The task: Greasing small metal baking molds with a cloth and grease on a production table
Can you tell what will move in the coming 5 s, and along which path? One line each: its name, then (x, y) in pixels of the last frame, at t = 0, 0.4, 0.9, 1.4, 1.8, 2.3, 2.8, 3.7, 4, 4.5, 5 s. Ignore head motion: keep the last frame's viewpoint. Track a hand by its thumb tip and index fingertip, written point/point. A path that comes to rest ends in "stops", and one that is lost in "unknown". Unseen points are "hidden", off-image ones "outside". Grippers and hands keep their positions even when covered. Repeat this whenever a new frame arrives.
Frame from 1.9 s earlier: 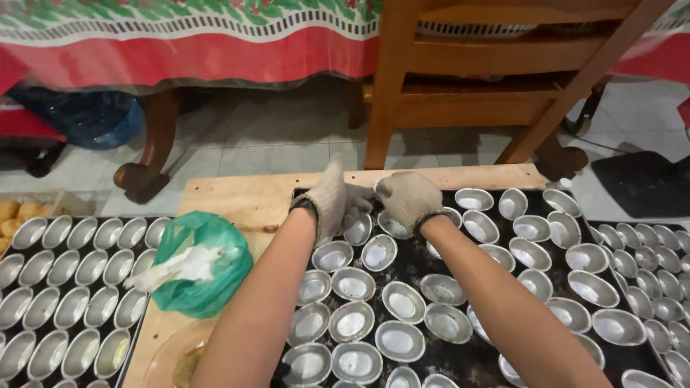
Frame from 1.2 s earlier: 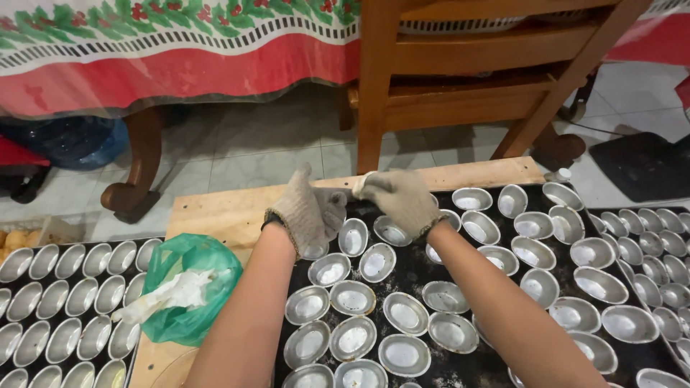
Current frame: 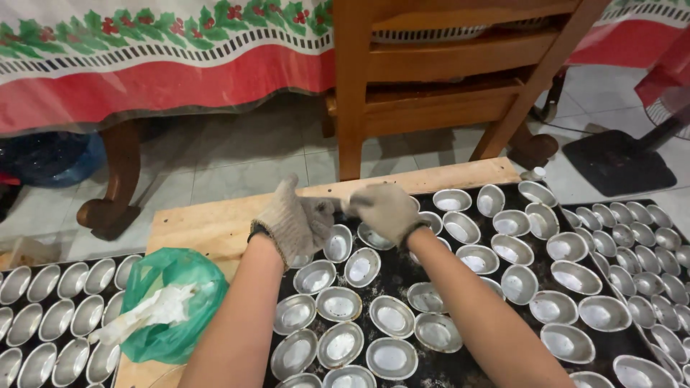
small soiled cloth wad: (347, 204) (356, 179) (340, 206) (347, 191) (401, 160) hidden hidden hidden hidden (393, 209) (407, 201)
oval metal baking mold: (325, 212) (325, 218) (317, 216) (316, 217) (312, 229) stops
oval metal baking mold: hidden hidden hidden hidden (397, 208) (395, 206) (383, 208) (386, 211) (388, 211) (391, 211) (397, 209)
left hand: (295, 172)/(323, 200) (286, 170)/(328, 194) (280, 175)/(316, 194) (278, 179)/(317, 199) (313, 172)/(333, 178) (397, 243)/(395, 214) (404, 258)/(391, 224) (399, 257)/(391, 229) (401, 256)/(392, 229) (402, 256)/(398, 228) (379, 247)/(385, 220)
right hand: (350, 201)/(345, 197) (351, 185)/(349, 176) (349, 205)/(350, 208) (353, 198)/(353, 196) (401, 163)/(398, 154) (406, 208)/(407, 209) (403, 204)/(405, 211) (396, 214)/(393, 214) (400, 219)/(391, 220) (397, 212)/(394, 206) (407, 203)/(403, 198)

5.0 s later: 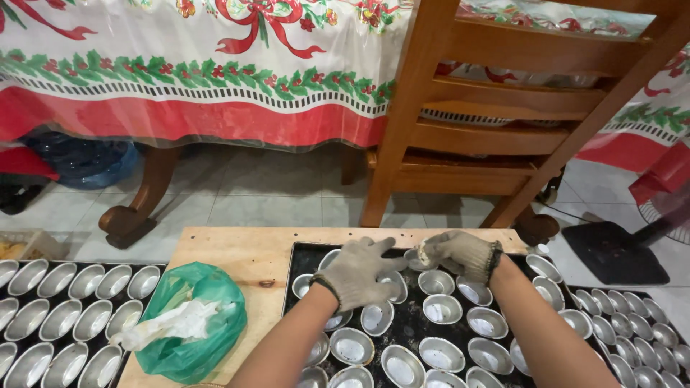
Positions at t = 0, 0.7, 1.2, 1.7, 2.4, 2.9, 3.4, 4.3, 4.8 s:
small soiled cloth wad: (425, 254) hidden hidden hidden (437, 258) hidden hidden (431, 243) (295, 278)
left hand: (402, 292)/(408, 268) (417, 294)/(422, 275) (415, 292)/(417, 279) (422, 288)/(425, 282) (424, 295)/(435, 272) (424, 292)/(419, 280) (427, 290)/(426, 277) (386, 271)/(394, 257) (98, 320)/(108, 291)
right hand: (426, 256)/(421, 252) (430, 260)/(437, 269) (429, 269)/(425, 272) (424, 275)/(431, 274) (438, 252)/(440, 262) (425, 270)/(430, 275) (420, 260)/(434, 269) (430, 242)/(449, 251) (291, 284)/(308, 288)

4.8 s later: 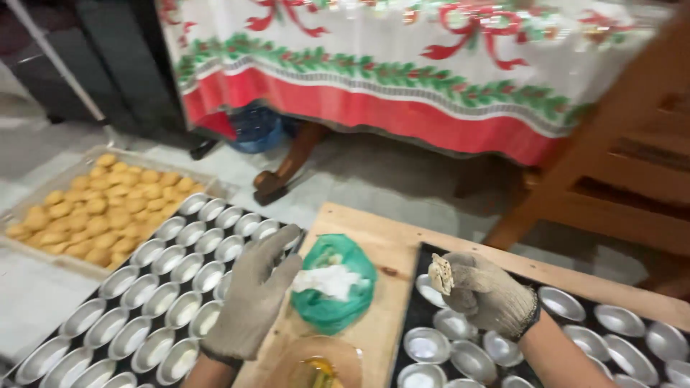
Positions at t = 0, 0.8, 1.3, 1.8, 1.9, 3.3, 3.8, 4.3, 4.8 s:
small soiled cloth wad: (440, 274) (321, 249) (332, 240) (325, 262) stops
white cloth: (329, 281) (312, 282) (289, 279) (252, 291) (246, 291) (483, 373) outside outside outside
left hand: (301, 259)/(301, 238) (282, 277)/(290, 273) (260, 278)/(265, 270) (215, 299)/(217, 287) (210, 298)/(210, 288) outside outside/(507, 382) outside outside
right hand: (438, 278)/(451, 287) (336, 261)/(341, 261) (343, 245)/(330, 251) (338, 274)/(331, 268) (352, 260)/(352, 260) outside/(504, 361) outside outside outside

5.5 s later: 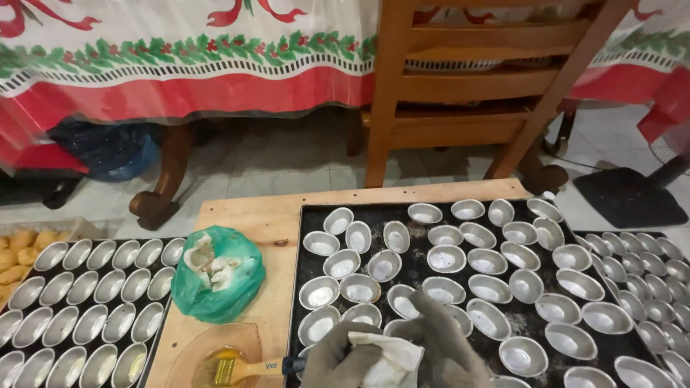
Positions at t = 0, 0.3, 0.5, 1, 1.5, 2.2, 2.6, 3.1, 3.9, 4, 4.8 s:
white cloth: (388, 359) (395, 360) (395, 380) (403, 380) outside (404, 367) (402, 352) (495, 271) (442, 232) (439, 236) (466, 244)
left hand: (378, 349)/(384, 347) (384, 358)/(386, 341) (383, 374)/(385, 360) (384, 368)/(388, 357) outside (398, 375)/(400, 356) (391, 349)/(403, 340) (459, 288)/(463, 279) (456, 272)/(452, 254) (460, 272)/(452, 251) (461, 285)/(453, 254)
right hand: (421, 343)/(399, 308) (402, 363)/(385, 337) (409, 380)/(392, 350) (416, 381)/(396, 348) outside (412, 379)/(405, 352) (407, 382)/(409, 360) (506, 279)/(492, 262) (451, 232)/(455, 241) (448, 235)/(456, 246) (468, 235)/(466, 234)

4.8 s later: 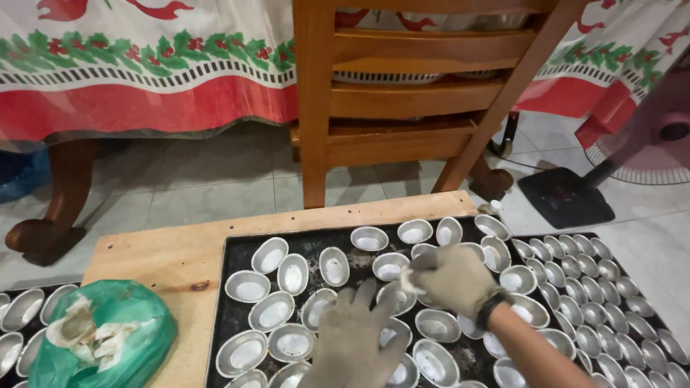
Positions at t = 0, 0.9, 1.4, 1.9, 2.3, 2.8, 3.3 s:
white cloth: (410, 281) hidden hidden (394, 300) (407, 283) (423, 275) hidden
left hand: (404, 334)/(397, 292) (427, 368)/(399, 328) (422, 371)/(403, 315) (420, 371)/(403, 327) (399, 352)/(391, 315) (401, 354)/(398, 307) (406, 363)/(402, 305)
right hand: (412, 273)/(410, 268) (415, 299)/(405, 306) (404, 304)/(405, 309) (398, 302)/(389, 296) (418, 281)/(425, 288) (428, 278)/(444, 279) (411, 291)/(401, 297)

